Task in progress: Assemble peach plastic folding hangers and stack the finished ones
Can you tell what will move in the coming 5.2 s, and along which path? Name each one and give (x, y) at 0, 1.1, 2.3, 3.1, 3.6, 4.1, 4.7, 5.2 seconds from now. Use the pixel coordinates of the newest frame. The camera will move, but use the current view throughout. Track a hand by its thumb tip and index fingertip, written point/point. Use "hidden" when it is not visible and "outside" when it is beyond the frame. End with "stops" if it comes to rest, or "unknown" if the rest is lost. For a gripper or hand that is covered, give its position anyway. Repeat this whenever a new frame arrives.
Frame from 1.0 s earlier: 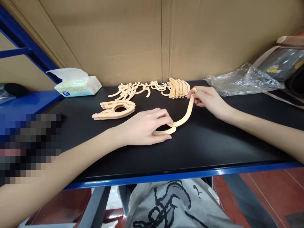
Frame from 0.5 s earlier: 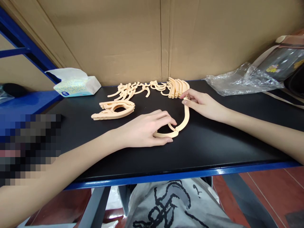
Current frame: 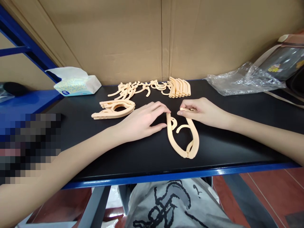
peach plastic folding hanger: (183, 135) (178, 133) (171, 125) (166, 122) stops
small curved peach hanger clip: (184, 110) (187, 106) (182, 124) (181, 118) stops
left hand: (166, 124)/(172, 115) (176, 131)/(176, 116) (170, 133)/(168, 131) (170, 126)/(167, 127) (171, 125)/(174, 123) (172, 126)/(176, 123) (172, 126)/(178, 120) (172, 126)/(179, 121)
right hand: (179, 113)/(187, 115) (180, 109)/(189, 111) (177, 133)/(178, 126) (179, 121)/(178, 121) (178, 120)/(180, 124) (175, 123)/(173, 122) (175, 122)/(184, 123) (176, 124)/(184, 124)

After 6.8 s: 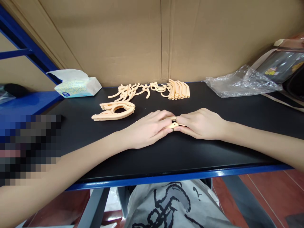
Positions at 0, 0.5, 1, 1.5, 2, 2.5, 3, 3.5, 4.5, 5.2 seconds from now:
small curved peach hanger clip: (181, 125) (181, 125) (181, 126) (177, 119) (174, 112) (172, 106) (171, 117) (172, 121) stops
left hand: (171, 130)/(177, 129) (171, 130)/(176, 129) (172, 129)/(176, 129) (168, 122)/(172, 129) (163, 118)/(166, 125) (160, 119)/(165, 122) (158, 116)/(163, 118) (158, 114)/(161, 116) (170, 124)/(163, 117) (168, 123)/(164, 118)
right hand: (176, 128)/(179, 125) (176, 128)/(179, 124) (175, 129)/(179, 125) (182, 128)/(184, 130) (181, 124)/(179, 125) (183, 113)/(177, 116) (185, 121)/(183, 128) (186, 125)/(187, 130) (185, 123)/(189, 127) (186, 121)/(188, 126)

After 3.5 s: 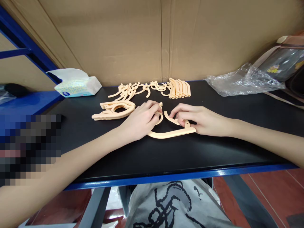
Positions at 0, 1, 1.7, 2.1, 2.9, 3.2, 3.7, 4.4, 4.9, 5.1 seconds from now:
left hand: (159, 113)/(162, 116) (171, 123)/(163, 116) (169, 122)/(165, 117) (169, 122)/(165, 117) (165, 121)/(166, 117) stops

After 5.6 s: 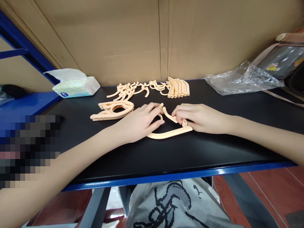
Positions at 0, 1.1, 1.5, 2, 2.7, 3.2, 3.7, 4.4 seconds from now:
peach plastic folding hanger: (163, 127) (164, 128) (172, 133) (172, 130) (167, 122) (166, 122) (166, 121) (177, 123)
small curved peach hanger clip: (172, 118) (175, 120) (177, 116) (178, 114) (175, 117) (174, 125) (172, 121) hidden
left hand: (164, 121)/(164, 115) (165, 126)/(164, 118) (163, 122)/(170, 122) (168, 124)/(164, 117) (163, 120)/(161, 116) (149, 114)/(158, 115) (151, 116)/(163, 116) (169, 132)/(175, 113)
right hand: (184, 120)/(183, 125) (185, 117)/(179, 120) (180, 119)/(180, 119) (179, 119)/(181, 117) (183, 116)/(181, 118) (183, 129)/(175, 127) (182, 123)/(174, 122) (180, 114)/(176, 114)

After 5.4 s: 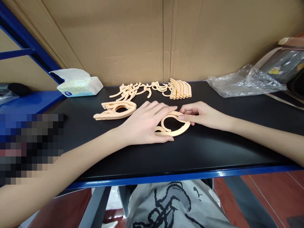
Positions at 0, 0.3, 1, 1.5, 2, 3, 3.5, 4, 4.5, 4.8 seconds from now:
peach plastic folding hanger: (170, 125) (171, 124) (161, 109) (116, 103) (115, 106) stops
left hand: (172, 138)/(176, 110) (173, 138)/(178, 111) (163, 121)/(170, 93) (119, 108)/(123, 92) (116, 114)/(122, 97) (120, 118)/(127, 101) (116, 115)/(123, 98) (115, 116)/(123, 97) stops
right hand: (178, 119)/(181, 121) (179, 122)/(187, 124) (182, 104)/(184, 117) (178, 121)/(180, 125) stops

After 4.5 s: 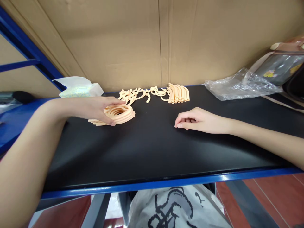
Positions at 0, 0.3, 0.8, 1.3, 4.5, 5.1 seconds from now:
left hand: (114, 122)/(122, 104) (115, 124)/(123, 102) (114, 120)/(124, 100) (114, 120)/(124, 102) (102, 125)/(119, 102) (120, 123)/(124, 102)

